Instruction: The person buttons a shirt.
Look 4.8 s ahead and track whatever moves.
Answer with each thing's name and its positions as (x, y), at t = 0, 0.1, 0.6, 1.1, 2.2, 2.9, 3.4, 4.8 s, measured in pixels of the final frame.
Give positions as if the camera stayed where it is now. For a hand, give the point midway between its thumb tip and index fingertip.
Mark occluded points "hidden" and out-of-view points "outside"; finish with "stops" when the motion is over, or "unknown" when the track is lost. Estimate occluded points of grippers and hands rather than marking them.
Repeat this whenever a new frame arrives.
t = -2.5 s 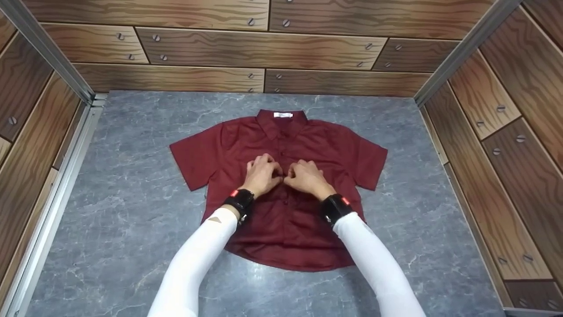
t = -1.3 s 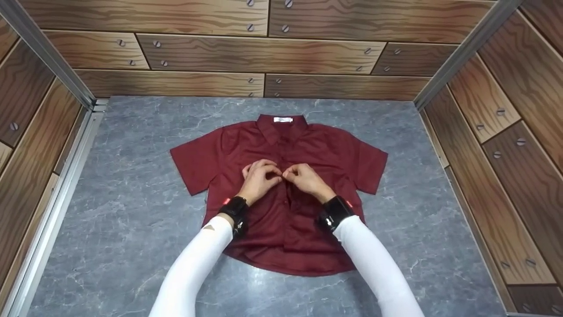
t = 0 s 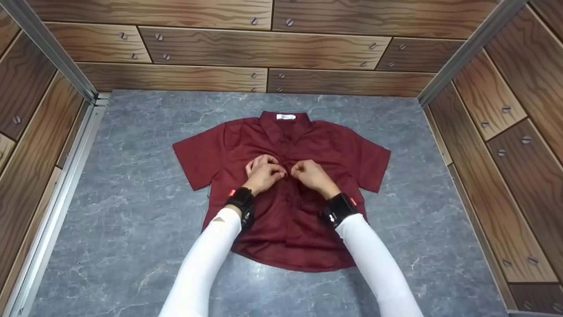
right hand: (300, 178) (299, 178) (296, 177) (297, 177) (295, 179) (297, 179) (298, 180) (291, 157)

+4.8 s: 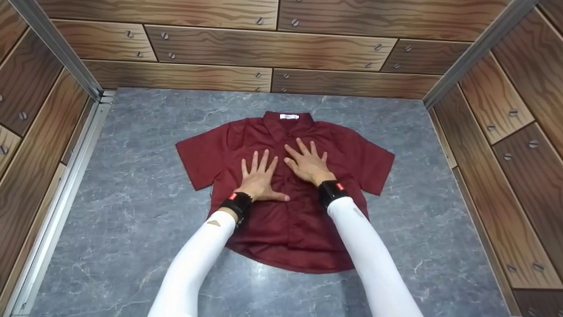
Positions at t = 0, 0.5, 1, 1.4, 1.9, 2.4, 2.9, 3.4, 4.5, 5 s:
maroon short-sleeved shirt: (289, 188) (290, 185) (289, 182) (288, 181) (288, 170) stops
right hand: (294, 157) (295, 153) (305, 166) unknown

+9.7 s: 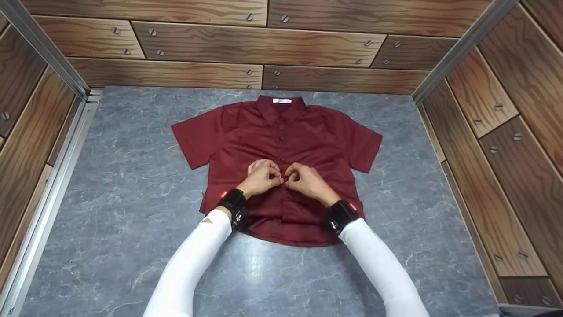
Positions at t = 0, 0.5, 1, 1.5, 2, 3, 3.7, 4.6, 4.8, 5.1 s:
left hand: (290, 185) (291, 184) (290, 185) (293, 178) (294, 186) (247, 162) (209, 157) (222, 182) (221, 180) (222, 174)
right hand: (296, 184) (296, 184) (294, 184) (293, 161) (291, 155) unknown

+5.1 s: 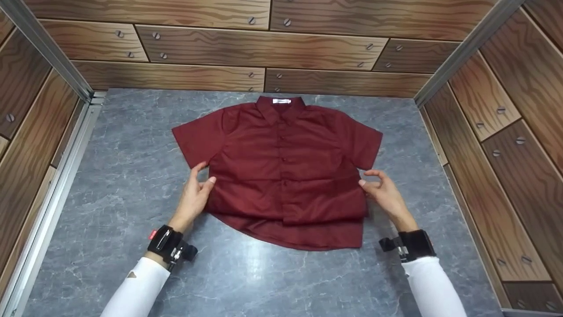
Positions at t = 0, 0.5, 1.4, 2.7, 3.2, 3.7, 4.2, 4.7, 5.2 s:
maroon short-sleeved shirt: (281, 169) (284, 168) (283, 162) (280, 171) (281, 173) (281, 174) (282, 180) stops
left hand: (224, 177) (228, 182) (229, 143) (289, 227) (286, 176) unknown
right hand: (366, 183) (368, 181) (359, 146) (305, 210) (305, 171) (303, 171) (297, 167) (300, 170) (301, 170)

